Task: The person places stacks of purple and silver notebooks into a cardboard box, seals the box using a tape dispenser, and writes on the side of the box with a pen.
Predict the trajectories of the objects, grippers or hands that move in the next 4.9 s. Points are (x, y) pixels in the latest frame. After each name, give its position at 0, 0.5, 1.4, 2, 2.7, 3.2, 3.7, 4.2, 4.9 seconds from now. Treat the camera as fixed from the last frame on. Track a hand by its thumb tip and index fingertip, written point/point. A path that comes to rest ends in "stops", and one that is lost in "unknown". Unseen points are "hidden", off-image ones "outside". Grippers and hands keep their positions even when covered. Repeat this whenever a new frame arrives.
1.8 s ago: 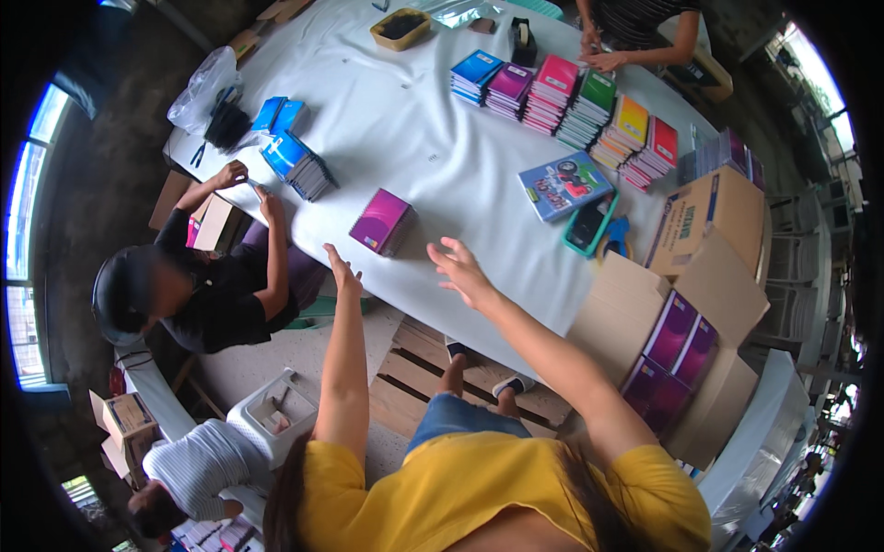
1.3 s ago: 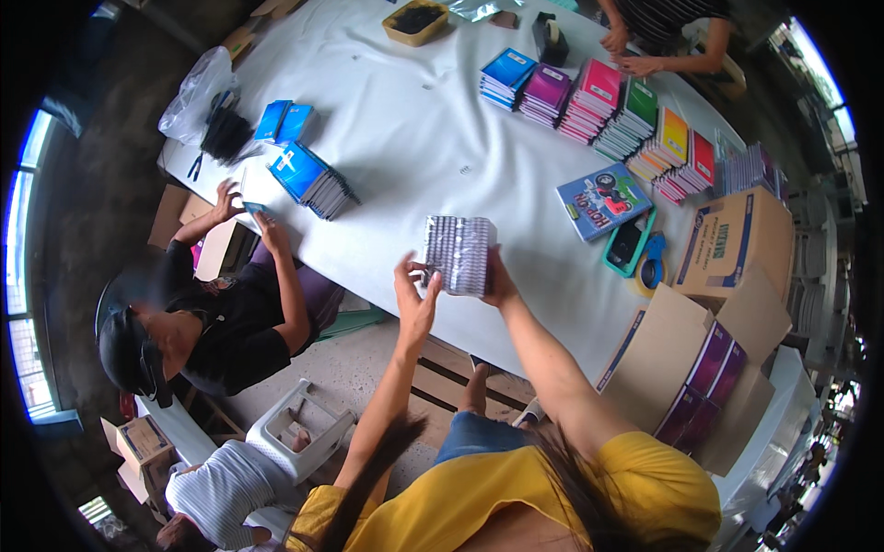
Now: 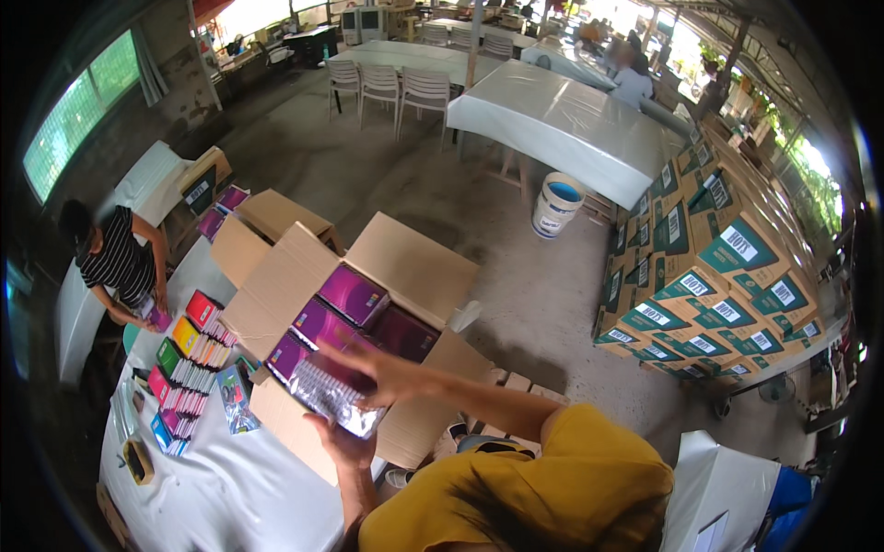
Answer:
wrapped stack of purple notebooks: (336, 391) (399, 320) (411, 318) hidden hidden hidden hidden hidden hidden
brown cardboard box: (356, 338) (356, 338) (368, 344) (356, 338) (363, 361) (356, 355) (361, 362) (350, 385) (343, 388)
blue tape dispenser: (272, 374) (272, 374) (272, 374) (272, 374) (272, 374) (272, 374) (272, 374) (296, 366) (282, 377)
left hand: (308, 411)/(339, 374) (352, 413)/(353, 396) (380, 449)/(341, 441) (346, 405)/(331, 403) (324, 405)/(318, 420) (315, 393)/(292, 404) (333, 375)/(306, 366) (341, 374)/(330, 361) (347, 361)/(327, 351)
right hand: (357, 388)/(334, 328) (387, 353)/(377, 323) (474, 271)/(494, 257) (369, 270)/(375, 293) (318, 301)/(309, 296) (307, 351)/(288, 318) (251, 351)/(246, 336) (262, 367)/(277, 360) (250, 384)/(268, 372)

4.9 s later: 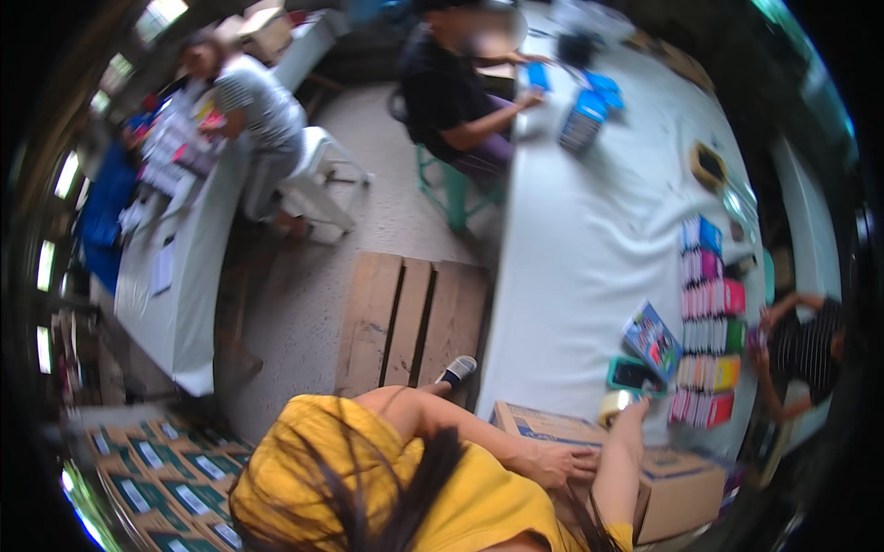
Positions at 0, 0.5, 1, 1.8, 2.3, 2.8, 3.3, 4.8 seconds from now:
brown cardboard box: (552, 442) (554, 485) (543, 491) (543, 482) (544, 478) (530, 494) (534, 520) (532, 472)
blue tape dispenser: (620, 406) (651, 479) outside outside outside outside outside (575, 529)
left hand: (551, 500)/(574, 501) (570, 491)/(597, 488) (577, 477)/(608, 433) (579, 477)/(608, 431) (577, 483)/(600, 439) (570, 482)/(588, 437) (596, 497)/(609, 471) (555, 422)/(561, 408)
right hand: (651, 378)/(637, 393) (677, 457)/(710, 434) outside outside outside outside outside (562, 522)/(590, 501)

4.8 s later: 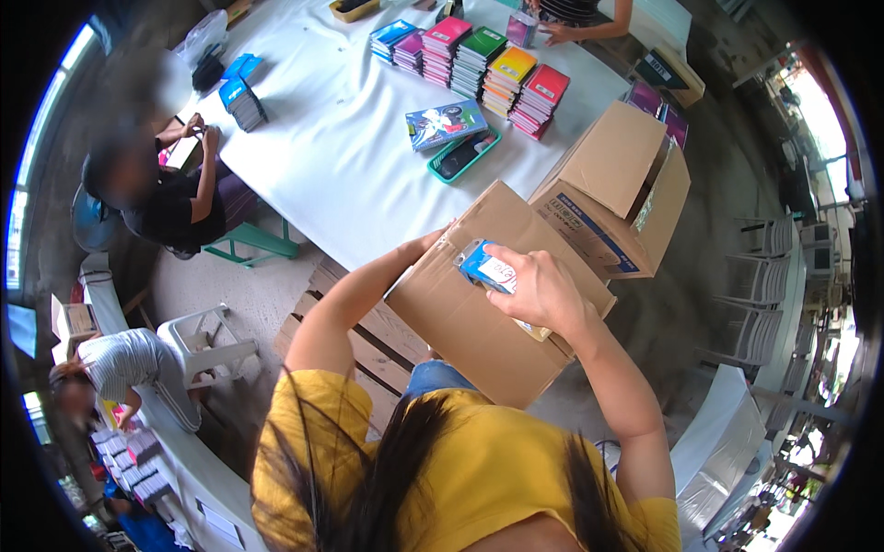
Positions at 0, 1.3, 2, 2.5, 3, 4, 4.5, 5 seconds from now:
brown cardboard box: (497, 297) (488, 274) (484, 341) (484, 327) (490, 306) (493, 294) (499, 338) (499, 316)
blue tape dispenser: (500, 280) (587, 392) (544, 297) (526, 256) hidden hidden hidden (581, 312)
left hand: (450, 252)/(445, 241) (544, 385)/(560, 357) (523, 384)/(520, 335) (519, 391)/(510, 336) (573, 369)/(590, 331) (588, 374)/(611, 349) (516, 325)/(493, 279) (509, 323)/(485, 278)
right hand: (495, 291)/(492, 250) (552, 404)/(554, 385) (550, 297)/(548, 248) (514, 245)/(509, 234) (568, 350)/(562, 303) (558, 323)/(559, 286) (567, 284)/(571, 265) (595, 293)/(607, 280)

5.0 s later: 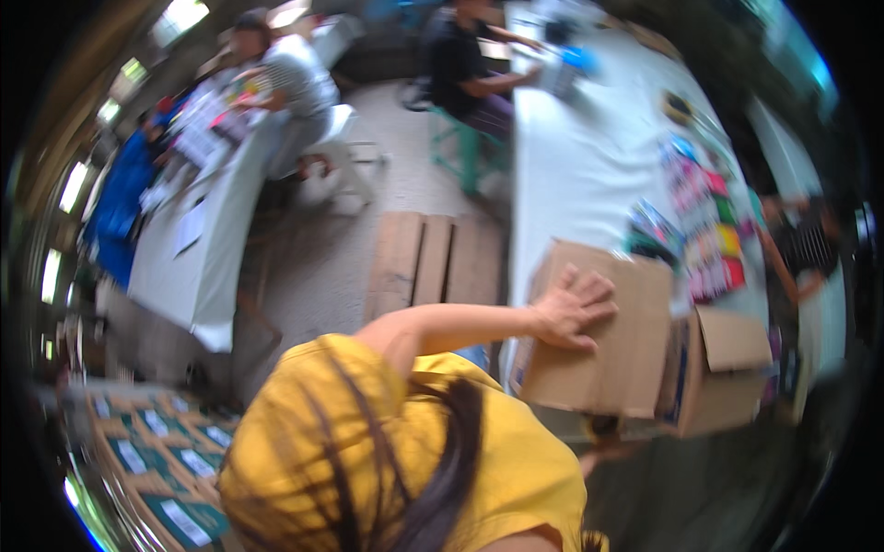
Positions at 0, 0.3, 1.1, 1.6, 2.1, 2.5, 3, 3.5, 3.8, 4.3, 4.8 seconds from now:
blue tape dispenser: (602, 425) hidden hidden (630, 403) (630, 403) (630, 403) (630, 403) (630, 403) (630, 403) hidden hidden
blue and white pen: hidden hidden hidden hidden hidden hidden (678, 262) (658, 310) (658, 312) (682, 267) (670, 277)
small bottle with pink cap: hidden hidden hidden hidden hidden hidden (692, 248) (660, 280) (656, 283) (677, 245) (606, 219)
left hand: (591, 348)/(612, 305) (588, 310)/(594, 270) (582, 223)/(585, 217) (642, 252)/(654, 252) (644, 262)/(645, 259) (640, 266)/(639, 262) (663, 264)/(669, 263) (647, 294)/(650, 283) (653, 283)/(647, 278) (659, 257)/(670, 261) (604, 228)/(611, 233)
right hand: (624, 424)/(639, 426) (585, 372)/(618, 350) (609, 258)/(615, 269) (651, 267)/(669, 272) (649, 269)/(668, 273) (650, 268)/(668, 273) (660, 259)/(698, 278) (660, 318)/(672, 321) (660, 319)/(672, 319) (685, 265)/(694, 275) (669, 288)/(675, 294)

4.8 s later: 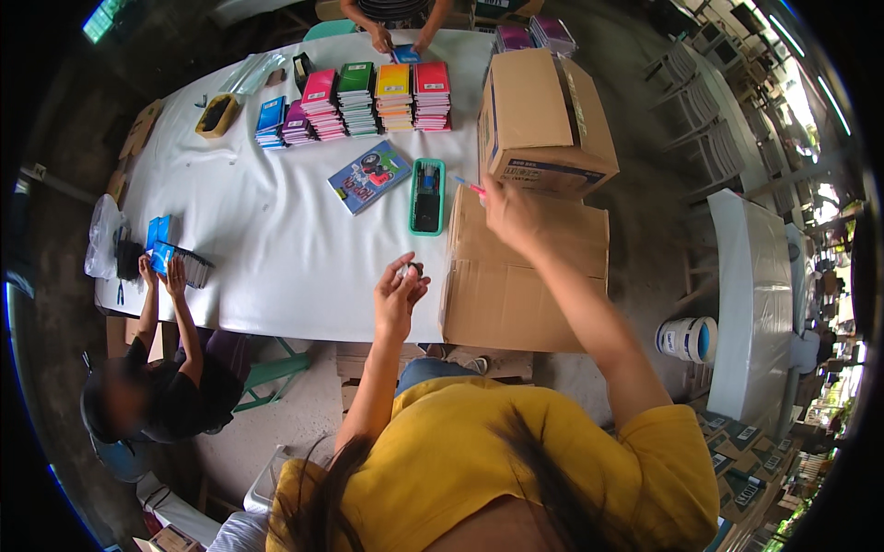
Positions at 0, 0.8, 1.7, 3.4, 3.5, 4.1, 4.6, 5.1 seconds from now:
blue and white pen: (472, 188) (500, 266) (524, 176) (533, 176) (533, 175) (528, 177) (527, 177) (534, 180)
small bottle with pink cap: (410, 273) (497, 282) hidden hidden hidden hidden hidden hidden
left hand: (414, 270)/(411, 256) (474, 268)/(489, 262) (523, 314)/(509, 318) stops
right hand: (486, 192)/(492, 184) (509, 271)/(504, 254) (485, 172)/(504, 184) (495, 169)/(512, 182) (495, 169)/(512, 182) (495, 171)/(508, 182) (499, 174)/(512, 184) (503, 177)/(515, 188)

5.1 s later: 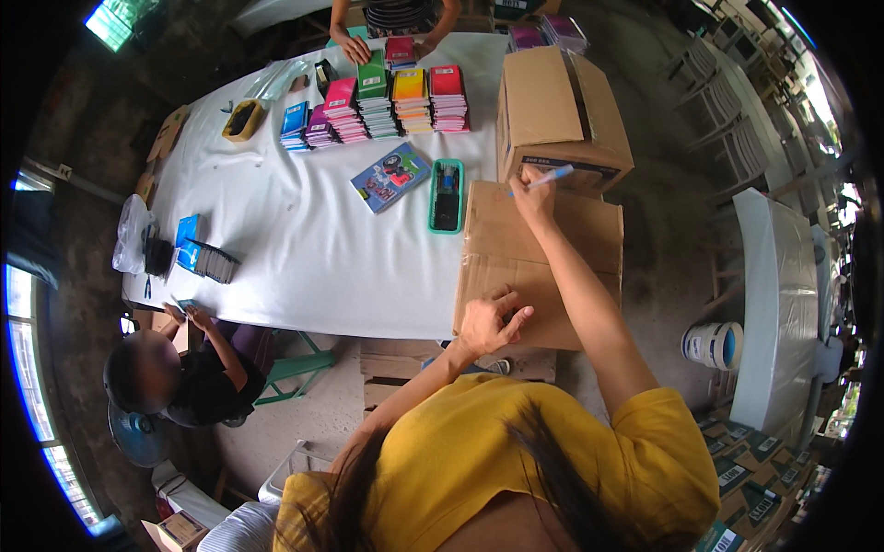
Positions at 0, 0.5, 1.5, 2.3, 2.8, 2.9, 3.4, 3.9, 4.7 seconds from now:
blue and white pen: (546, 178) (545, 186) (547, 186) (533, 206) (518, 224) (516, 226) (523, 207) (640, 265) (691, 310)
blue notebook with cartoon cover: (391, 177) (391, 177) (391, 177) (391, 177) (393, 184) (388, 180) (355, 150) (563, 293) (541, 261)
left hand: (529, 312)/(517, 314) (529, 311)/(518, 313) (529, 311)/(519, 311) (458, 221)/(455, 205) (411, 201)/(405, 203) (413, 201)/(403, 201) (319, 172)/(302, 173) (535, 351)/(570, 324) (455, 289)/(410, 266)
right hand: (515, 176)/(527, 186) (515, 181)/(528, 192) (520, 184)/(533, 194) (531, 206)/(537, 204) (530, 211)/(534, 211) (529, 211)/(534, 210) (535, 201)/(540, 199) (632, 260)/(612, 279) (698, 287)/(670, 283)

